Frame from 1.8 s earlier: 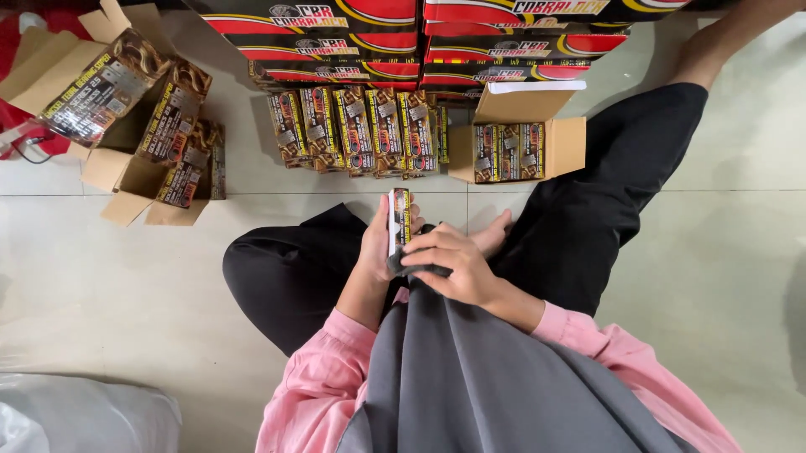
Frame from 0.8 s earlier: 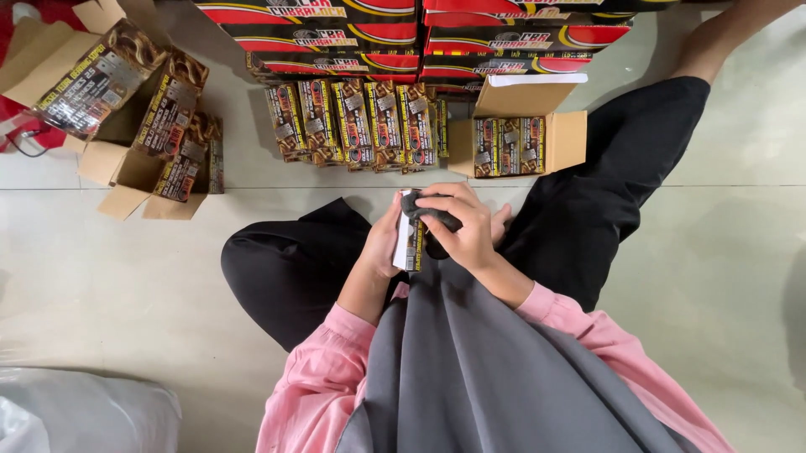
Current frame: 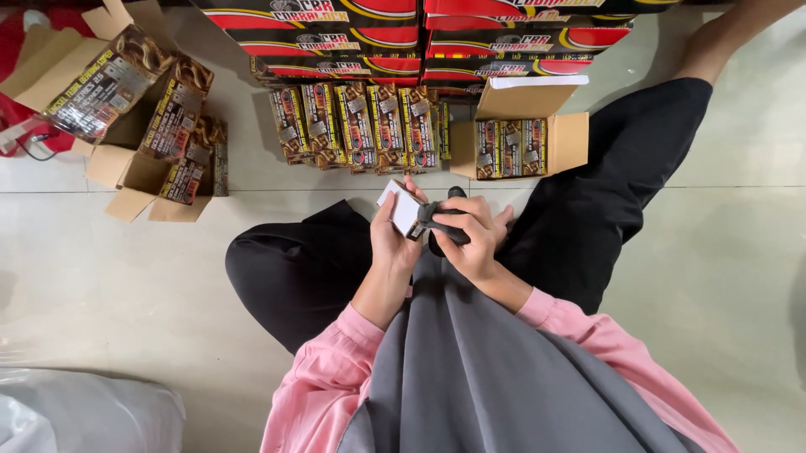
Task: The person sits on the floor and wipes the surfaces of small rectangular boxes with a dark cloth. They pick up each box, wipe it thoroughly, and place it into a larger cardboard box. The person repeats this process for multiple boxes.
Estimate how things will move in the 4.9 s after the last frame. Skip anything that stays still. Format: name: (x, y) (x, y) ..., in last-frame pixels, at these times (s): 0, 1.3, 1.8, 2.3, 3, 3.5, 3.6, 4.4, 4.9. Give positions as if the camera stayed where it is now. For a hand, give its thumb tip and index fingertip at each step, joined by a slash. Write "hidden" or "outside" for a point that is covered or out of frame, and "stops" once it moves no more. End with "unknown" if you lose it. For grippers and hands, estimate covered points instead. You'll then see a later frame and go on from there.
dark gray cloth: (445, 224) (428, 245) (449, 244) (445, 203) (432, 201) (433, 206) (447, 186) (544, 164) (539, 148)
small printed hinge box: (404, 209) (407, 210) (409, 220) (421, 235) (415, 232) (420, 234) (423, 230) (525, 139) (524, 130)
left hand: (393, 193)/(401, 184) (400, 196)/(404, 185) (387, 194)/(398, 171) (412, 203)/(429, 191) (404, 202)/(416, 191) (406, 206)/(423, 203) (411, 201)/(429, 189) (535, 137)/(514, 100) (512, 163)/(523, 131)
right hand: (431, 224)/(432, 216) (418, 257)/(416, 251) (435, 240)/(430, 233) (437, 198)/(432, 195) (425, 200)/(420, 194) (424, 206)/(421, 199) (441, 181)/(441, 177) (528, 164)/(535, 152) (529, 147)/(532, 142)

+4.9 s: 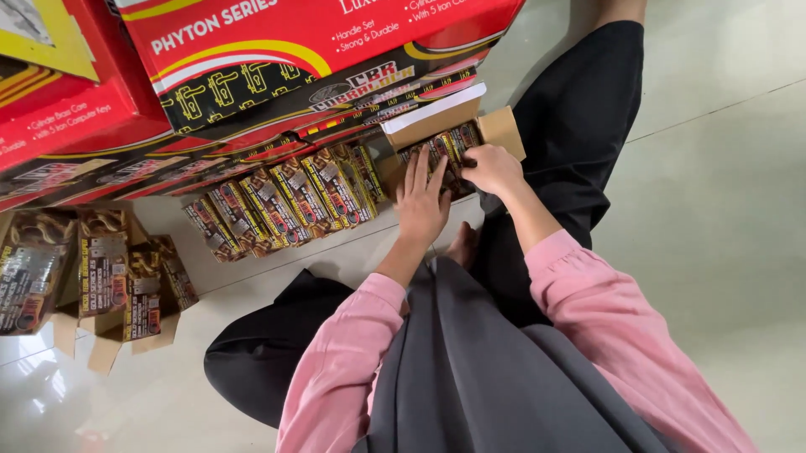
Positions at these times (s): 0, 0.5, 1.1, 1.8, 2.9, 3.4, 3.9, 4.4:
dark gray cloth: (471, 164) (467, 164) (475, 218) (344, 291) (357, 291) (360, 307) (411, 313) (419, 328)
small printed hinge box: (447, 154) (443, 155) (443, 173) stops
small printed hinge box: (210, 226) (210, 226) (210, 226) (216, 234) (234, 240) (274, 281) (368, 287) (364, 295)
left hand: (446, 192)/(445, 157) (460, 200)/(452, 162) (440, 229)/(425, 186) (221, 264)/(201, 263) (239, 273)/(221, 267) (277, 317)/(265, 301) (342, 302)/(343, 268) (316, 295)/(338, 260)
right hand: (459, 169)/(464, 157) (458, 173)/(462, 155) (445, 197)/(459, 183) (320, 255)/(319, 268) (337, 251)/(333, 271) (328, 289)/(344, 274) (381, 320)/(387, 284) (401, 299)/(387, 288)

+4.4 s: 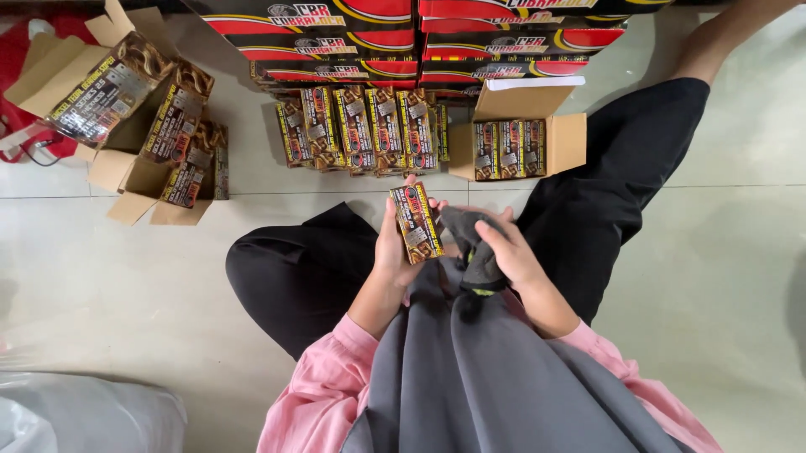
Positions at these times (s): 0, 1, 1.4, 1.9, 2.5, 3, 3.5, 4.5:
dark gray cloth: (475, 252) (427, 265) (439, 210) (428, 209) (437, 217) (453, 224) (418, 267) (437, 203)
small printed hinge box: (417, 221) (424, 228) (422, 235) (422, 238) (419, 232) (420, 230) (414, 228) (422, 238)
left hand: (387, 197)/(413, 176) (403, 202)/(434, 198) (406, 201)/(434, 199) (405, 201)/(436, 205) (401, 204)/(423, 207) (418, 201)/(421, 205) (400, 201)/(428, 211) (413, 207)/(438, 221)
right hand: (470, 219)/(454, 210) (422, 276)/(413, 267) (432, 215)/(423, 205) (426, 210)/(416, 202) (431, 216)/(420, 208) (447, 206)/(444, 194) (419, 274)/(411, 268) (436, 201)/(425, 194)

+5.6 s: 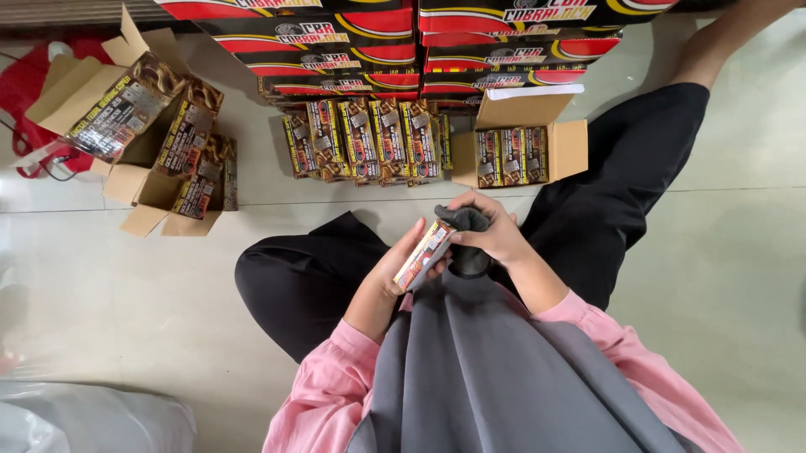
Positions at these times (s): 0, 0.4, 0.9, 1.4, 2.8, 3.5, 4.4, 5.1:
dark gray cloth: (467, 235) (437, 247) (446, 236) (446, 243) (455, 226) (449, 238) (439, 268) (475, 250)
small printed hinge box: (424, 254) (420, 250) (426, 236) (427, 235) (431, 251) (428, 249) (431, 245) (440, 253)
left hand: (422, 219)/(450, 243) (421, 217)/(437, 208) (418, 213)/(422, 197) (417, 216)/(419, 199) (422, 213)/(439, 198) (421, 211)/(437, 197) (420, 215)/(436, 200) (455, 258)/(444, 228)
right hand: (447, 238)/(449, 205) (416, 263)/(412, 248) (431, 241)/(430, 230) (430, 247)/(428, 239) (438, 226)/(435, 216) (431, 239)/(431, 231) (425, 273)/(424, 264) (463, 218)/(458, 215)

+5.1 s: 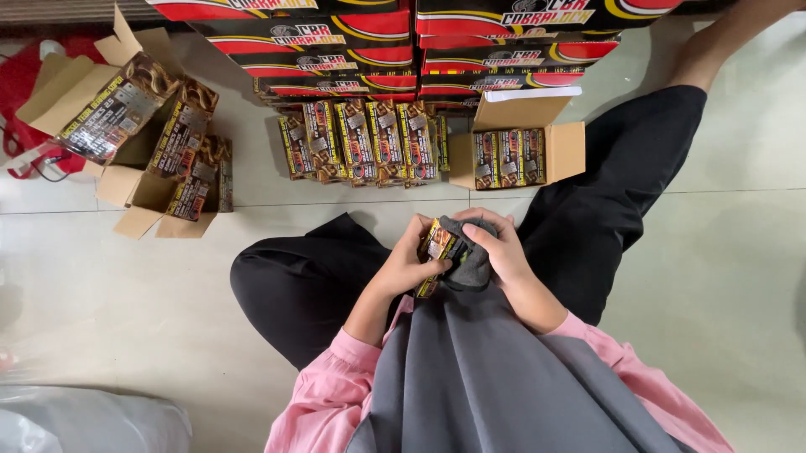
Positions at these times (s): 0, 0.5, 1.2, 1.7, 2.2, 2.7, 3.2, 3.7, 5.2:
dark gray cloth: (471, 254) (463, 242) (464, 254) (472, 238) (437, 251) (446, 220) (430, 250) (432, 281) (448, 259)
small printed hinge box: (436, 257) (435, 260) (431, 264) (428, 260) (419, 243) (427, 244) (424, 242) (420, 240) (426, 244)
left hand: (451, 261)/(439, 232) (455, 280)/(444, 242) (451, 274)/(440, 236) (433, 255)/(445, 232) (394, 210)/(440, 207) (411, 210)/(441, 211) (407, 206)/(443, 201) (402, 213)/(427, 195) (409, 216)/(437, 201)
right hand: (458, 222)/(454, 219) (445, 237)/(443, 225) (442, 245)/(441, 237) (462, 217)/(456, 215) (424, 253)/(419, 246) (434, 218)/(430, 210) (420, 250)/(415, 244) (420, 281)/(416, 275) (436, 258)/(431, 252)

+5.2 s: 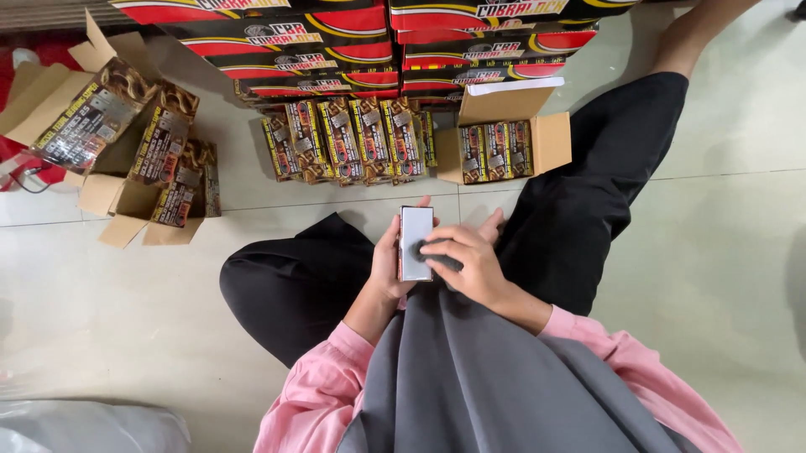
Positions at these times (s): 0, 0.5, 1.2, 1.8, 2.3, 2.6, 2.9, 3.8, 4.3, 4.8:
dark gray cloth: (438, 257) (480, 245) (550, 179) (531, 192) (527, 201) (528, 201) (531, 194) (540, 192) (532, 194) (527, 191)
small printed hinge box: (417, 243) (460, 230) (541, 138) (531, 135) (532, 133) (528, 135) (530, 136) (524, 139) hidden hidden
left hand: (399, 215)/(426, 199) (450, 201)/(472, 198) (549, 135)/(522, 112) (513, 169)/(524, 135) (521, 177)/(537, 143) (526, 167)/(543, 138) (526, 165)/(541, 137) (452, 166)/(439, 176) (451, 178)/(437, 178) (494, 186)/(487, 156)
right hand: (426, 257)/(421, 251) (467, 243)/(468, 237) (533, 171)/(554, 145) (540, 154)/(549, 147) (532, 160)/(542, 151) (530, 163)/(538, 153) (535, 162)/(544, 158) (536, 159)/(540, 143) (526, 163)/(532, 146) (523, 165)/(532, 146)

